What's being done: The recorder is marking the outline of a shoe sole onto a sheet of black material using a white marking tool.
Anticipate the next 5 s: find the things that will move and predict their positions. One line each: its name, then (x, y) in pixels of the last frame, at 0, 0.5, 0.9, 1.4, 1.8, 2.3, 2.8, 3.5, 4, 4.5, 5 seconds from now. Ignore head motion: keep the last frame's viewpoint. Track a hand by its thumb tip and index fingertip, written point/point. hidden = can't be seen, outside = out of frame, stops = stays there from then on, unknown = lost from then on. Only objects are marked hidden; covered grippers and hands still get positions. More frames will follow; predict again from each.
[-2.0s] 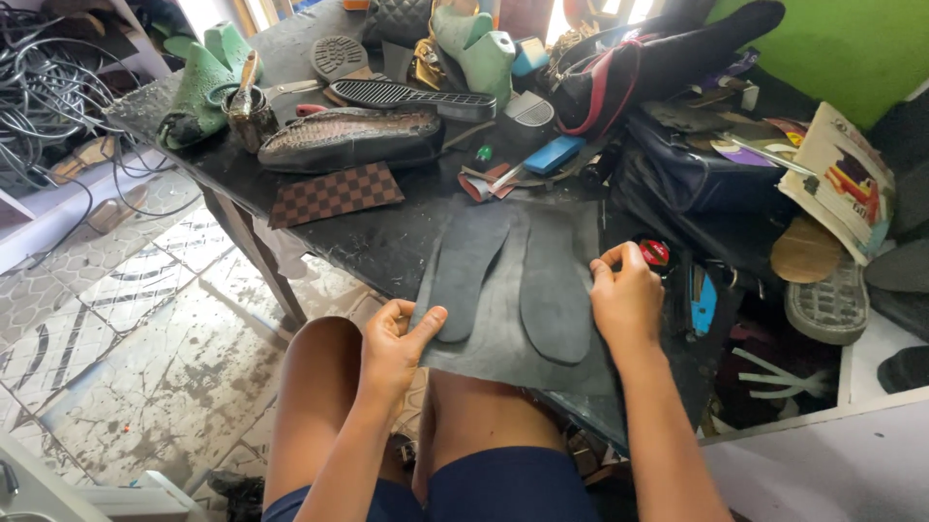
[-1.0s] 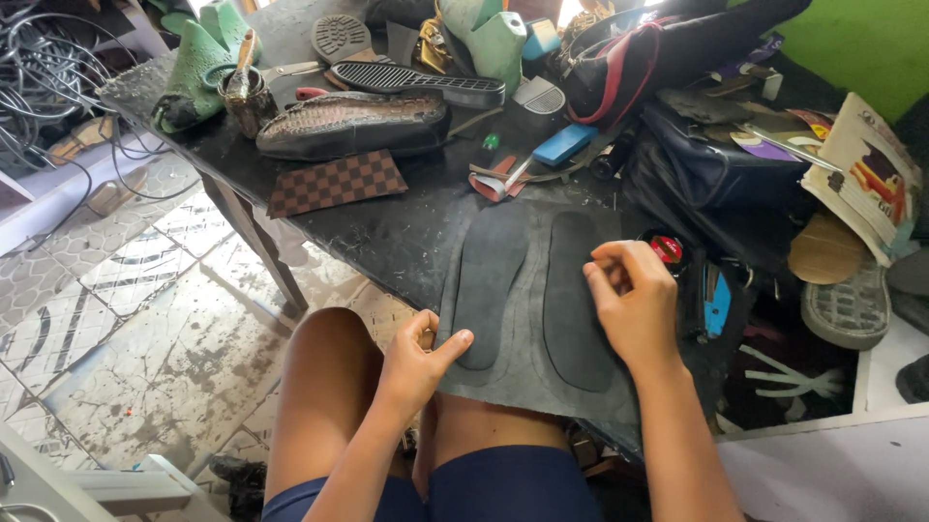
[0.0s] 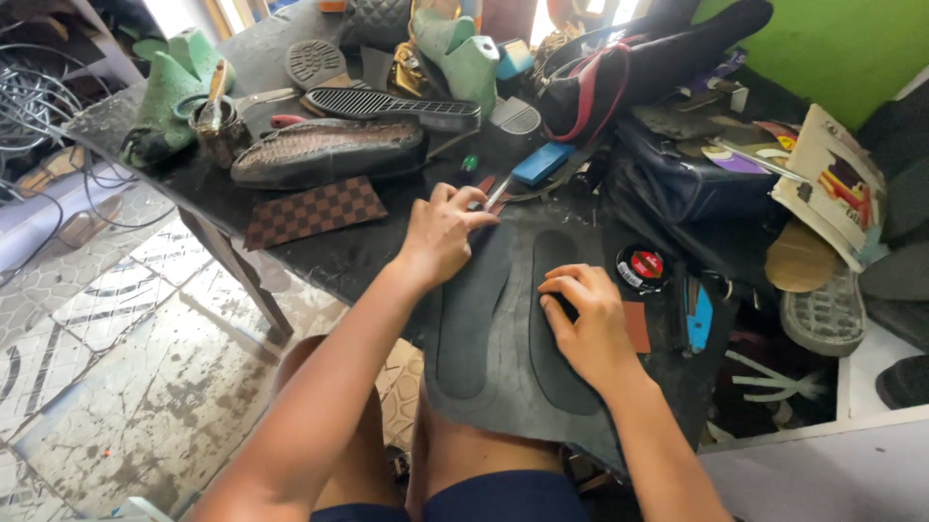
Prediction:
left hand: (465, 234)/(495, 221) (438, 208)/(453, 196) (482, 304)/(488, 286) (478, 310)/(493, 289) (533, 331)/(494, 287) (526, 331)/(493, 284) (509, 317)/(492, 278) (410, 326)/(402, 321) (462, 372)/(443, 352) (460, 371)/(444, 340) (426, 361)/(412, 340)
right hand: (546, 300)/(547, 292) (546, 300)/(545, 291) (545, 301)/(543, 293) (545, 308)/(543, 297) (547, 288)/(547, 284) (514, 255)/(495, 251) (527, 251)/(494, 240) (497, 260)/(494, 244) stops

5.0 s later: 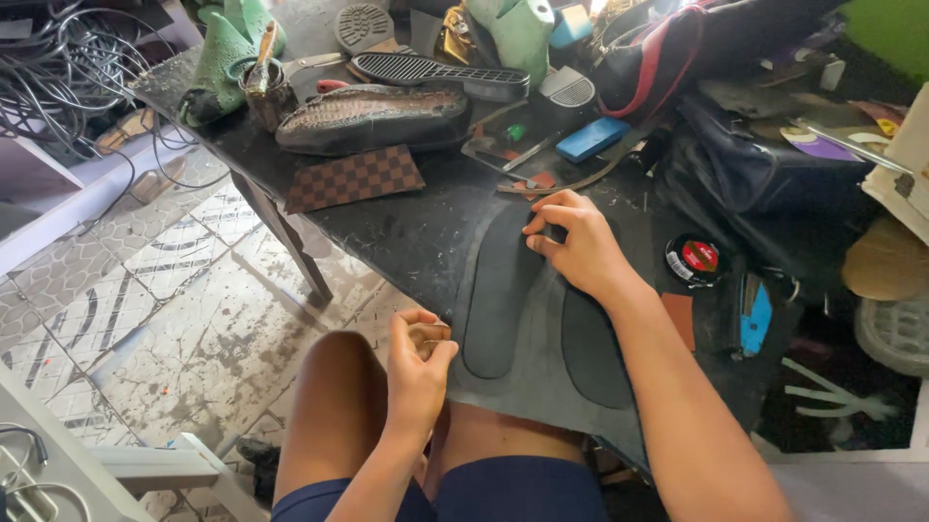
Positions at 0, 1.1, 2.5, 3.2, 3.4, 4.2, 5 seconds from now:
black insole template: (499, 290) (462, 235) (451, 265) (451, 270) (450, 269) (448, 274) (328, 258)
black insole template: (592, 316) (592, 316) (592, 316) (592, 316) (604, 313) (581, 269) (458, 210)
left hand: (453, 342)/(440, 320) (442, 327)/(429, 297) (445, 331)/(479, 297) (414, 330)/(431, 326) (415, 343)/(418, 318) (390, 319)/(434, 334) (346, 332)/(356, 323)
right hand: (531, 246)/(530, 233) (610, 192)/(599, 183) (604, 180)/(599, 174) (574, 232)/(625, 223) (571, 251)/(622, 211) (642, 172)/(604, 176) (504, 242)/(525, 235)

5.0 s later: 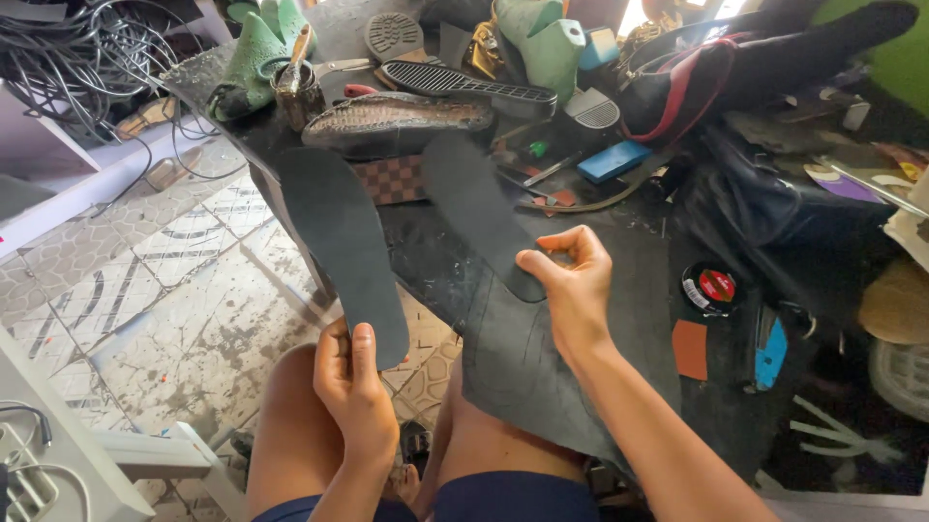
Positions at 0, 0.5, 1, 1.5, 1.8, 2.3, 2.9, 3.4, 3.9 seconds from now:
black material sheet: (563, 345) (563, 345) (563, 345) (564, 339) (568, 341) (555, 352) (547, 363) (550, 400) (550, 431)
black insole template: (351, 254) (395, 254) (509, 251) (695, 171) (641, 173) (627, 200) stops
black insole template: (486, 215) (489, 225) (479, 251) stops
left hand: (361, 329)/(372, 321) (388, 335)/(397, 322) (461, 342)/(476, 308) (476, 365)/(461, 345) (483, 355)/(476, 343) (479, 367)/(483, 342) (469, 382)/(481, 364) (472, 382)/(485, 383) (470, 387)/(491, 381)
right hand: (524, 251)/(546, 245) (474, 270)/(487, 268) (542, 231)/(540, 208) (715, 194)/(725, 184) (659, 207)/(685, 178) (524, 288)/(496, 297) (595, 206)/(602, 199) (522, 398)/(523, 372) (503, 387)/(505, 376)

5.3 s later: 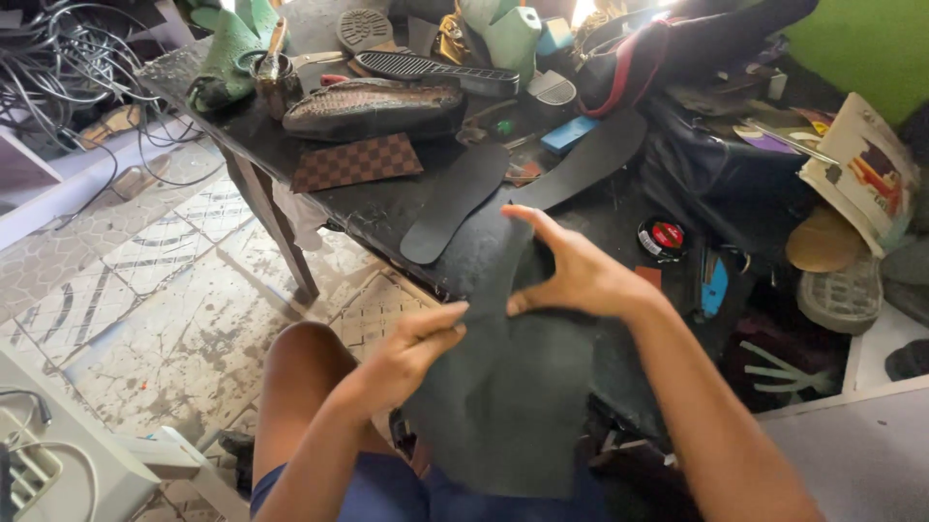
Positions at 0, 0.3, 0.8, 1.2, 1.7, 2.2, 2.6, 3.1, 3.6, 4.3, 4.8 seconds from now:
black material sheet: (508, 362) (496, 220) (393, 354) (465, 319) (546, 306) (562, 320) (558, 320) (569, 322) (557, 322) (533, 329) (487, 315)
black insole template: (585, 161) (585, 161) (585, 161) (585, 161) (585, 161) (585, 161) (585, 161) (599, 151) outside (428, 27) (428, 27)
black insole template: (454, 200) (454, 200) (454, 200) (454, 200) (470, 175) (455, 97) (444, 42) (444, 42) hidden hidden hidden
left hand: (455, 330)/(469, 304) (365, 281)/(368, 257) (311, 312)/(281, 241) (409, 324)/(421, 269) (462, 222)/(434, 181) (442, 160)/(405, 105) (548, 102)/(521, 49) (576, 197)/(567, 142) (485, 31)/outside (474, 306)/(475, 295) (425, 290)/(426, 270)
right hand: (512, 297)/(514, 215) (560, 142)/(591, 134) (370, 291)/(333, 279) (452, 251)/(436, 235) (598, 245)/(616, 238) (606, 247)/(621, 245) (607, 248)/(620, 248) (609, 246)/(618, 248) (604, 246)/(614, 249) (529, 246)/(527, 249) (564, 150)/(561, 151)

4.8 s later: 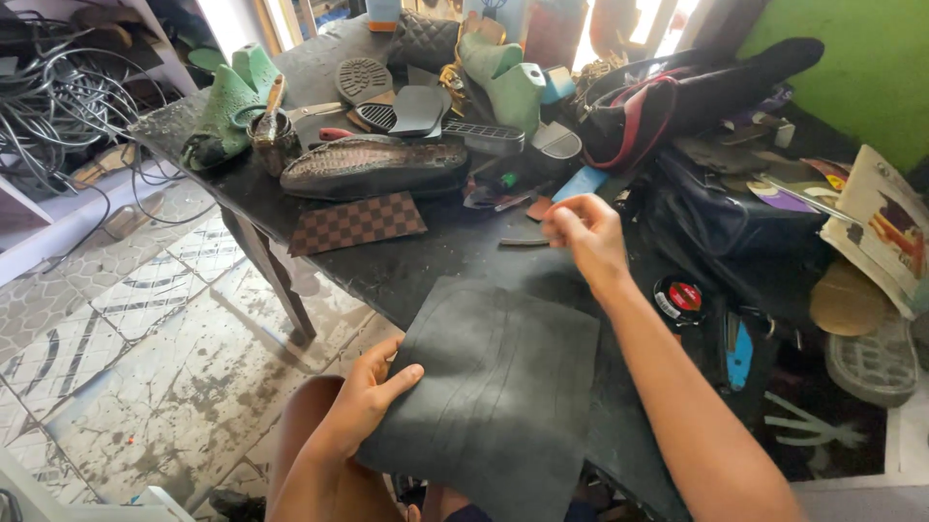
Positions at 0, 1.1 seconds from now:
right hand: (561, 214)/(557, 214) (361, 313)/(364, 294)

